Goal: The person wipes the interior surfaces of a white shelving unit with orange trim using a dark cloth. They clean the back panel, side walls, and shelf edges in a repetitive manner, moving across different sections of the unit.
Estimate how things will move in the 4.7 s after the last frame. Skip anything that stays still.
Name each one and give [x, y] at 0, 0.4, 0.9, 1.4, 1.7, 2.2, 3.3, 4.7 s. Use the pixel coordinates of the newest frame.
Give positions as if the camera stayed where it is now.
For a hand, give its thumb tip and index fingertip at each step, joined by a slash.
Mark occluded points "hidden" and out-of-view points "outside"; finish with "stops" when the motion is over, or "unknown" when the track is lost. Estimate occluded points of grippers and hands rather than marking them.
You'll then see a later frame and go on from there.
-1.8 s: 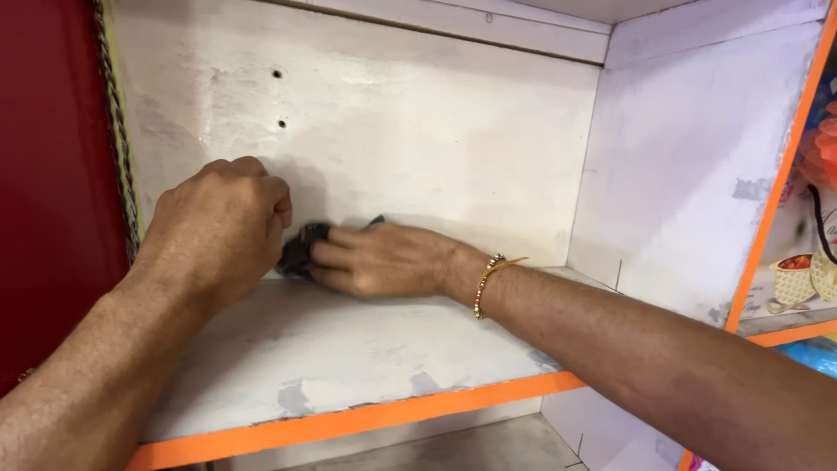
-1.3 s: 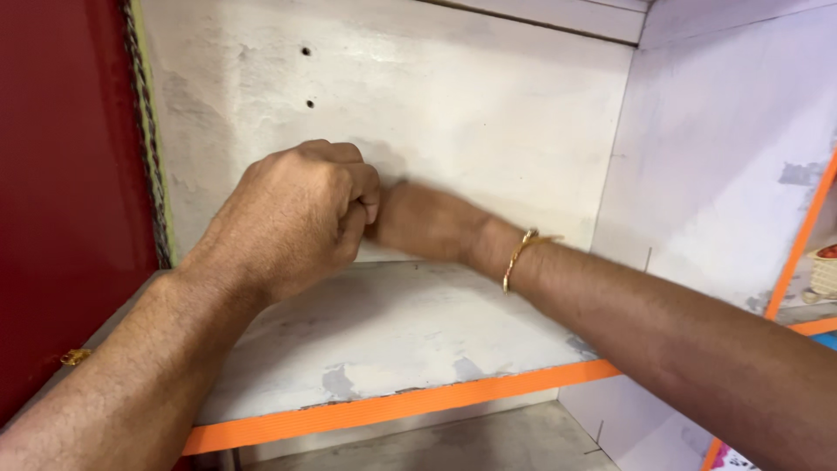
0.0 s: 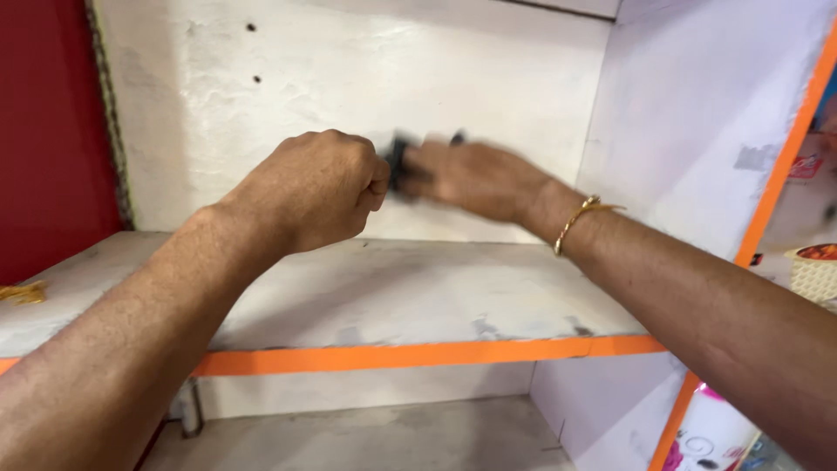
dark grey cloth: [400, 165] [389, 178] [398, 117] [490, 90] [396, 143] [286, 82] [245, 166] [505, 121]
left hand: [353, 189]/[356, 209] [355, 194]/[367, 210] [354, 203]/[361, 220] [355, 209]/[368, 224] [291, 193]/[312, 212] [200, 207]/[226, 226] [156, 140]/[153, 103] [477, 130]/[508, 120]
right hand: [418, 186]/[421, 178] [425, 178]/[402, 161] [423, 160]/[404, 135] [508, 136]/[493, 107] [422, 175]/[392, 161] [323, 116]/[317, 113] [268, 177]/[234, 141] [536, 141]/[536, 130]

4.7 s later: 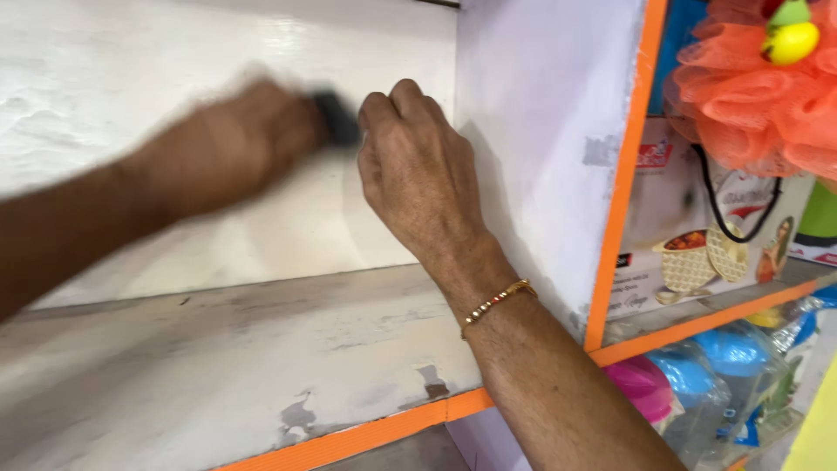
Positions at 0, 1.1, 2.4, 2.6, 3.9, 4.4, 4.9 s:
dark grey cloth: [333, 119] hidden [328, 267] [196, 297] [321, 357] [184, 400] [196, 377]
left hand: [300, 134]/[335, 117] [501, 100]/[530, 84] [291, 236]/[327, 245] [157, 304]/[178, 289] [60, 366]/[114, 342] [104, 390]/[150, 378] [90, 399]/[134, 394]
right hand: [375, 140]/[373, 126] [412, 82]/[408, 34] [336, 126]/[331, 145] [330, 132]/[330, 136] [353, 398]/[299, 360] [296, 459]/[228, 400] [267, 404]/[228, 373]

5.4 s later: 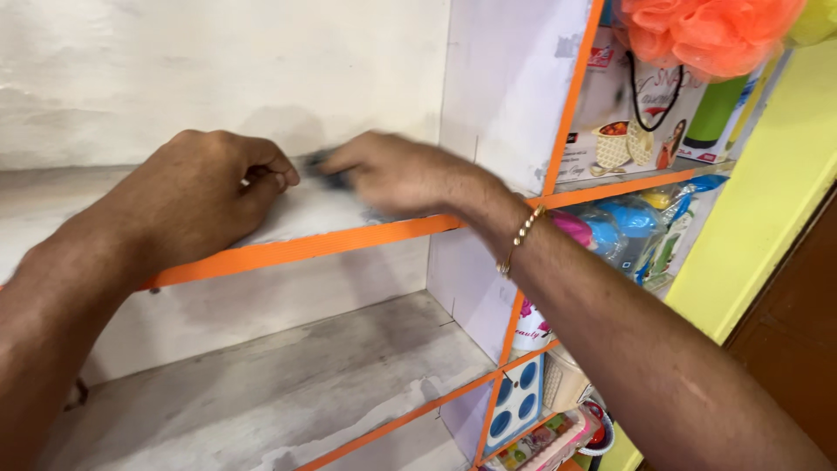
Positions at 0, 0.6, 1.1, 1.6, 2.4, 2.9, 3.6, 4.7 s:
dark grey cloth: [324, 169] [376, 167] [267, 153] outside outside outside outside [540, 199]
left hand: [276, 180]/[286, 183] [253, 175]/[274, 159] [137, 181]/[169, 166] outside outside outside outside [422, 226]/[430, 215]
right hand: [375, 183]/[341, 177] [370, 159]/[358, 156] [287, 169]/[293, 160] outside outside outside [38, 310]/outside [546, 214]/[551, 179]

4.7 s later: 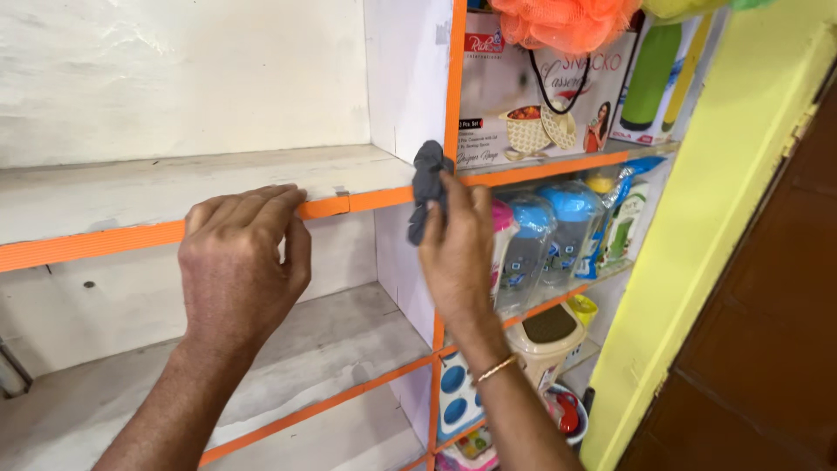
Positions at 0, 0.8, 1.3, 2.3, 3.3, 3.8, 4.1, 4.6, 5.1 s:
dark grey cloth: [428, 187] [216, 211] outside hidden outside [307, 290] [284, 320] [272, 341] [216, 343]
left hand: [287, 213]/[298, 203] [70, 189]/[98, 169] outside unknown
right hand: [434, 203]/[439, 166] [194, 232]/[203, 188] outside unknown

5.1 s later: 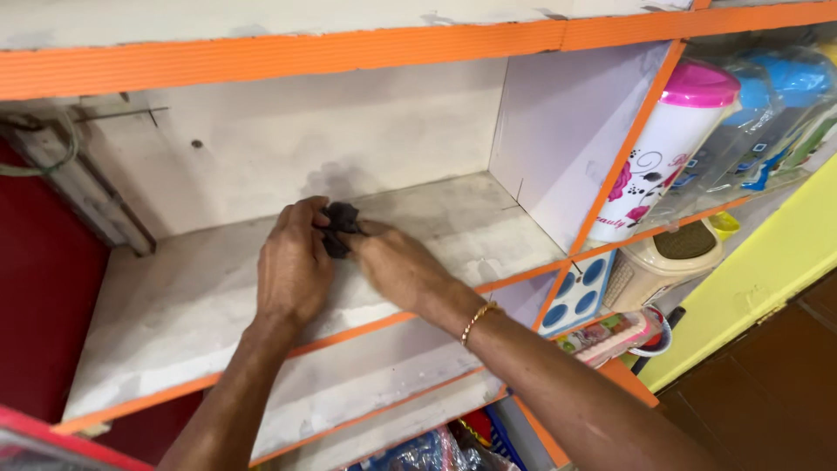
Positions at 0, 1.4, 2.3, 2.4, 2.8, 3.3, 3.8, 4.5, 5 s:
dark grey cloth: [340, 226] [313, 121] [318, 109] [307, 91] [305, 105] [312, 131] [272, 181] [182, 101] [173, 98]
left hand: [306, 229]/[318, 196] [330, 221]/[345, 202] [347, 172]/[340, 147] [322, 189]/[315, 154] [281, 246]/[291, 235] [278, 248]/[291, 237] [264, 255]/[276, 245] [223, 271]/[235, 261] [224, 273]/[236, 265]
right hand: [361, 251]/[352, 239] [369, 142]/[336, 101] [361, 142]/[327, 120] [348, 123]/[316, 102] [339, 133]/[314, 125] [319, 164]/[288, 145] [275, 202]/[244, 202] [220, 139]/[182, 117] [239, 131]/[184, 115]

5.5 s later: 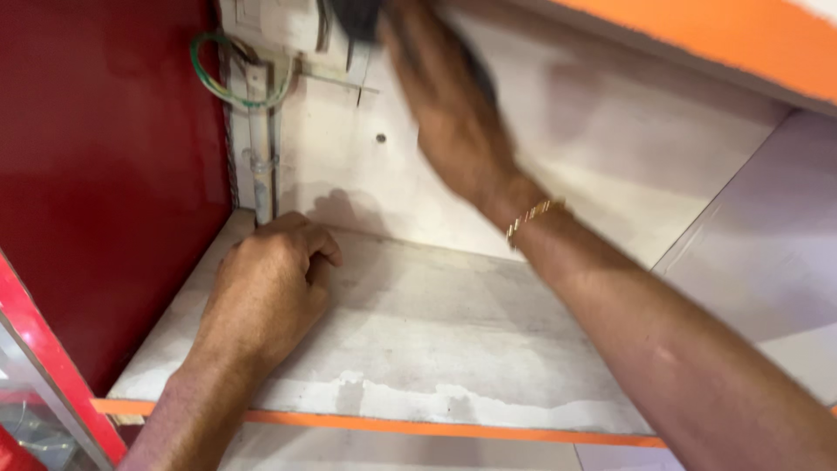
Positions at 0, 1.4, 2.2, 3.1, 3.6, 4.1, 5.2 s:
dark grey cloth: [382, 26] [462, 71] [502, 166] [523, 244] [604, 138] [601, 223] [695, 144]
left hand: [313, 270]/[329, 263] [396, 301]/[405, 306] [421, 299]/[433, 300] [517, 268]/[484, 261] [548, 165]/[567, 145] [532, 220]/[578, 233] [633, 182]/[685, 156]
right hand: [407, 116]/[360, 58] [476, 116]/[457, 82] [516, 193]/[488, 164] [554, 299]/[542, 247] [578, 295]/[614, 247] [607, 307]/[642, 258] [658, 339]/[666, 292]

